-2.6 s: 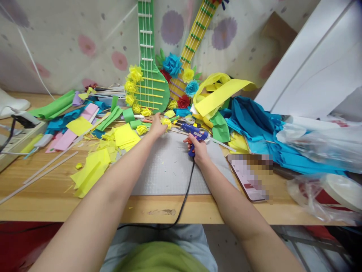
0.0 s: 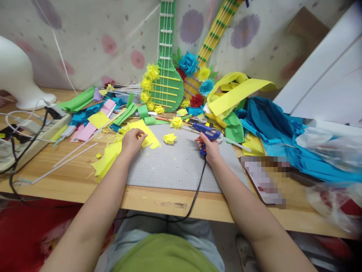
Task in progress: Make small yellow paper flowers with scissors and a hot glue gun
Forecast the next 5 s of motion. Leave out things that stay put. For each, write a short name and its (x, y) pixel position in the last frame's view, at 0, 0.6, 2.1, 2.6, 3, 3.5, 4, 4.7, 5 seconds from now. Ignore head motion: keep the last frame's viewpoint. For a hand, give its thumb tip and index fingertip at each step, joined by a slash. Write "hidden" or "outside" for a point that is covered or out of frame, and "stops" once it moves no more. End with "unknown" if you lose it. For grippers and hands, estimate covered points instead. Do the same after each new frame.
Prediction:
blue hot glue gun: (208, 134) (207, 134) (184, 143) (184, 142) (186, 141) (200, 135) (202, 135) (204, 133) (205, 133)
small yellow paper petal: hidden (151, 141) (159, 144) (160, 143) (160, 143) (157, 142) (160, 133) (171, 129) (170, 129)
left hand: (147, 134)/(144, 135) (156, 144)/(155, 141) (161, 137)/(159, 137) (162, 138)/(160, 138) (163, 138)/(162, 139) (158, 137)/(154, 134) (160, 138)/(158, 133) (170, 131)/(171, 126) (171, 133)/(170, 127)
right hand: (201, 133)/(199, 139) (201, 132)/(199, 139) (180, 148)/(181, 148) (180, 147)/(181, 147) (181, 146)/(182, 147) (193, 136)/(194, 145) (195, 135)/(195, 144) (198, 132)/(197, 141) (199, 132)/(197, 141)

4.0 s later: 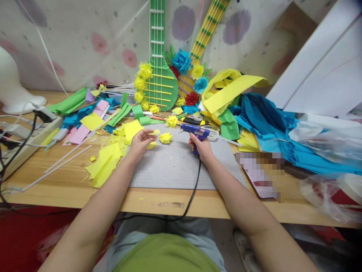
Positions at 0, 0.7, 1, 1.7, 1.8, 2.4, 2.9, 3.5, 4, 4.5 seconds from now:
small yellow paper petal: (155, 133) (166, 129) (165, 129) (164, 131) (164, 131) (166, 134) (167, 133) hidden hidden hidden
left hand: (155, 138)/(152, 133) (165, 131)/(166, 125) (166, 132)/(166, 126) (166, 134)/(164, 128) (166, 135)/(165, 129) (166, 138)/(166, 129) (168, 137)/(167, 130) (148, 132)/(146, 133) (149, 147)/(154, 140) (154, 143)/(156, 140)

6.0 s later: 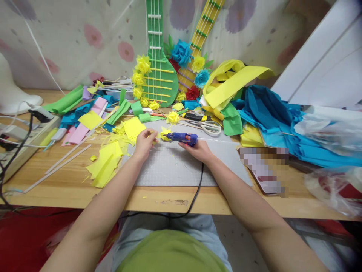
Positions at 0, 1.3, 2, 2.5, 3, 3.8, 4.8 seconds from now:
blue hot glue gun: (184, 138) (183, 137) (180, 140) (207, 125) (211, 124) stops
small yellow paper petal: (156, 138) (156, 138) (157, 138) (153, 135) (154, 135) (159, 132) (163, 132)
left hand: (159, 132)/(155, 133) (159, 131)/(157, 132) (158, 130)/(155, 132) (154, 128)/(151, 129) (156, 128)/(155, 128) (164, 131)/(162, 124) (165, 134)/(158, 123)
right hand: (179, 144)/(182, 144) (178, 143)/(179, 141) (177, 145)/(179, 145) (200, 126)/(201, 135) (205, 123)/(205, 130) stops

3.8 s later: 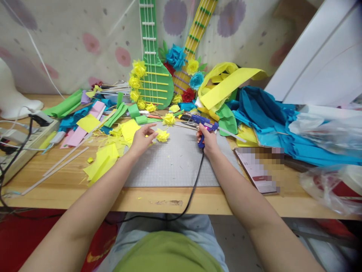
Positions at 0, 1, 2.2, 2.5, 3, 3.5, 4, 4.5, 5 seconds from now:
left hand: (159, 133)/(157, 126) (161, 136)/(154, 125) (164, 133)/(157, 126) (163, 136)/(157, 126) (148, 127)/(148, 130) (149, 141)/(153, 136) (145, 141)/(150, 137) (146, 141)/(148, 139) (149, 136)/(149, 133)

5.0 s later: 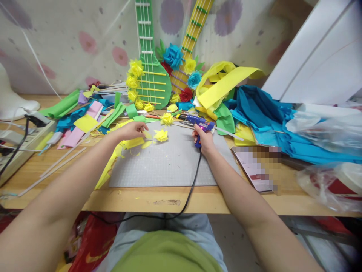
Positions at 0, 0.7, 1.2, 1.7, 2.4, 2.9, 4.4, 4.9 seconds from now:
blue hot glue gun: (201, 125) (181, 136) (179, 137) (181, 136) (196, 127) stops
small yellow paper petal: (147, 134) (156, 133) (157, 133) (158, 134) (153, 133) (154, 129) (156, 136) (156, 136)
left hand: (146, 136)/(147, 133) (157, 134)/(155, 134) (157, 136)/(155, 136) (158, 138)/(157, 138) (151, 128)/(152, 128) (153, 122)/(152, 119) (159, 134)/(155, 133) (159, 136)/(154, 133)
right hand: (195, 125)/(195, 132) (176, 142)/(178, 144) (175, 143)/(176, 142) (176, 143)/(177, 142) (189, 128)/(190, 136) stops

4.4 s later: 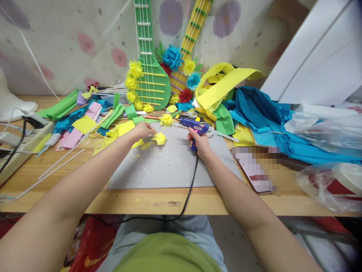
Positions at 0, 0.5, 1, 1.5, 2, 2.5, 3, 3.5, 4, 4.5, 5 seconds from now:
blue hot glue gun: (196, 127) (196, 127) (196, 127) (196, 127) (196, 127) (196, 126) (196, 127) (196, 127) (186, 134) (180, 138) (179, 138)
small yellow paper petal: hidden hidden hidden hidden hidden (147, 145) (149, 143) (143, 140) (150, 138) (154, 136) (155, 137)
left hand: (158, 135)/(155, 134) (158, 137)/(154, 134) (161, 139)/(155, 132) (161, 139)/(158, 132) (159, 136)/(155, 131) (148, 136)/(147, 133) (143, 147)/(149, 142) (143, 139)/(142, 137) (150, 131)/(148, 131) (154, 134)/(153, 134) (155, 135)/(154, 135)
right hand: (189, 128)/(190, 136) (189, 128)/(190, 136) (189, 128)/(190, 136) (189, 128)/(190, 136) (189, 128)/(190, 136) (189, 128)/(190, 136) (189, 128)/(190, 136) (189, 128)/(189, 137) (179, 137)/(181, 143) (175, 144)/(177, 145) (174, 144)/(176, 143)

